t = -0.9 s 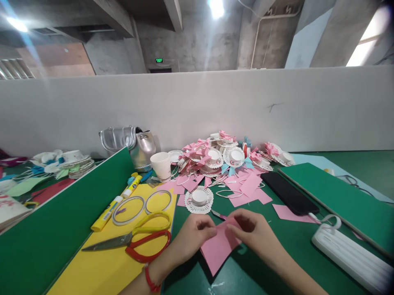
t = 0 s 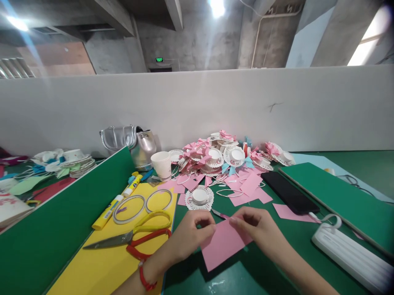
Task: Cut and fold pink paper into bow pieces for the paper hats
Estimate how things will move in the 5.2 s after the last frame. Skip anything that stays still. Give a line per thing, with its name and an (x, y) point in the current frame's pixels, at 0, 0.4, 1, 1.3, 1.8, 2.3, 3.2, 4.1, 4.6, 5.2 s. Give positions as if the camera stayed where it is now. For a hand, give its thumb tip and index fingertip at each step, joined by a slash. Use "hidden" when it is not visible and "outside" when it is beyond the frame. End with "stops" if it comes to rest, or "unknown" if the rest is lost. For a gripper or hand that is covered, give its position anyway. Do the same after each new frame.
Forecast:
pink paper sheet: (224, 243) (241, 217) (223, 229) (221, 233) (222, 233) (223, 233) (224, 236) (224, 253) stops
left hand: (213, 228)/(215, 239) (203, 216)/(203, 224) (220, 218)/(210, 236) (222, 215)/(222, 224) (222, 216)/(223, 223) (222, 216)/(220, 229) (220, 215)/(216, 232) (206, 245)/(207, 237) (215, 260)/(222, 257) (206, 255)/(211, 231)
right hand: (230, 219)/(234, 230) (246, 205)/(246, 214) (229, 214)/(230, 218) (225, 221)/(226, 228) (225, 222)/(224, 228) (226, 220)/(228, 231) (226, 221)/(230, 238) (223, 232)/(226, 247) stops

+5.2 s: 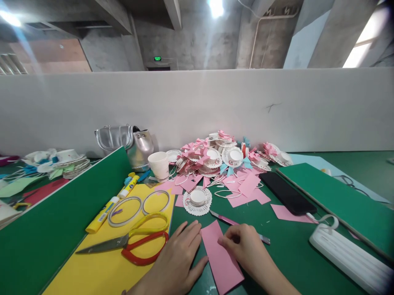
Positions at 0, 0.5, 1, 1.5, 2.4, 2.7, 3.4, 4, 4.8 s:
pink paper sheet: (221, 256) (220, 243) (226, 233) (230, 246) (223, 236) (222, 224) (219, 233) (221, 226) (229, 208)
left hand: (204, 258)/(209, 234) (210, 218)/(208, 234) (217, 219)/(218, 225) (225, 226)/(224, 243) (217, 216)/(215, 231) (213, 209)/(209, 225) (227, 219)/(227, 217) (215, 214)/(220, 208) (218, 225)/(225, 216)
right hand: (220, 236)/(224, 252) (224, 226)/(227, 241) (232, 223)/(234, 237) (235, 222)/(234, 206) (250, 206)/(249, 210) (224, 229)/(228, 247) (218, 239)/(236, 257) (253, 231)/(229, 221) (238, 218)/(233, 227)

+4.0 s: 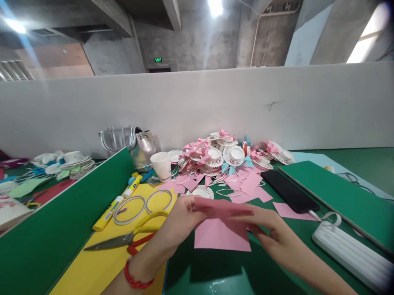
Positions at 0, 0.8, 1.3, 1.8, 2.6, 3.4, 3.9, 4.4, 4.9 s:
pink paper sheet: (222, 222) (230, 205) (227, 205) (225, 206) (225, 216) (226, 218) (226, 218) (225, 218) (216, 223)
left hand: (217, 211)/(222, 205) (219, 222)/(226, 213) (218, 213)/(212, 212) (215, 211)/(192, 214) (225, 218)/(215, 211) (228, 222)/(217, 215) (227, 221)/(217, 215) (224, 214)/(216, 201) (203, 192)/(204, 200)
right hand: (255, 227)/(231, 218) (239, 215)/(234, 223) (233, 217)/(238, 217) (230, 201)/(230, 206) (228, 209)/(225, 214) (229, 211)/(225, 218) (229, 212)/(225, 216) (234, 210)/(235, 222) (222, 217)/(230, 229)

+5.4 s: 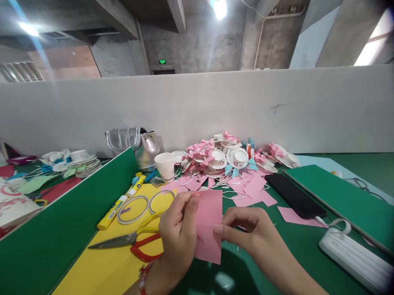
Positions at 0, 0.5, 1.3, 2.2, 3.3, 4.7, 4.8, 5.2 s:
pink paper sheet: (208, 226) (217, 212) (233, 234) (240, 223) (246, 239) (231, 230) (233, 231) (231, 238)
left hand: (194, 198)/(201, 202) (215, 201)/(214, 211) (226, 220)/(229, 236) (223, 217)/(220, 231) (223, 216)/(219, 237) (210, 199)/(209, 213) (209, 198)/(210, 213) (225, 218)/(233, 230)
right hand: (214, 229)/(220, 242) (225, 209)/(228, 220) (231, 217)/(228, 212) (241, 206)/(241, 211) (234, 205)/(232, 215) (240, 216)/(240, 227) (241, 218)/(241, 227) (246, 227)/(238, 234)

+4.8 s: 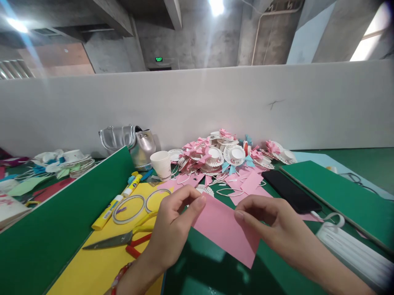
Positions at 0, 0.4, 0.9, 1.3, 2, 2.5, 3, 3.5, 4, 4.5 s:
pink paper sheet: (227, 229) (225, 236) (209, 210) (217, 208) (216, 210) (225, 229) (230, 222) (232, 228) (226, 231) (219, 232)
left hand: (203, 196)/(203, 210) (219, 216)/(227, 228) (205, 197)/(208, 200) (210, 200)/(203, 211) (208, 202)/(208, 210) (208, 217)/(207, 224) (214, 216)/(216, 229) (215, 216)/(216, 221) (220, 227)/(217, 214) (215, 225)/(216, 213)
right hand: (236, 215)/(236, 224) (240, 224)/(232, 232) (231, 207)/(227, 198) (227, 198)/(238, 212) (221, 208)/(223, 212) (228, 211)/(227, 217) (231, 207)/(231, 214) (231, 209)/(237, 218) (225, 228)/(236, 246) (213, 242)/(217, 259)

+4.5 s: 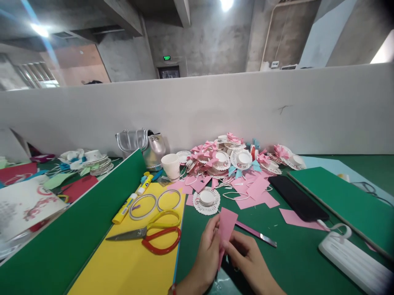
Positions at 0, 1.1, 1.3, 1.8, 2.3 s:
pink paper sheet: (225, 234) (228, 233) (224, 240) (230, 226) (228, 224)
left hand: (222, 227)/(223, 216) (233, 239)/(234, 220) (226, 230)/(230, 221) (222, 224)/(224, 221) unknown
right hand: (220, 243)/(223, 257) (222, 248)/(219, 244) (226, 242)/(225, 245) (246, 224)/(249, 226) (246, 235)/(238, 233)

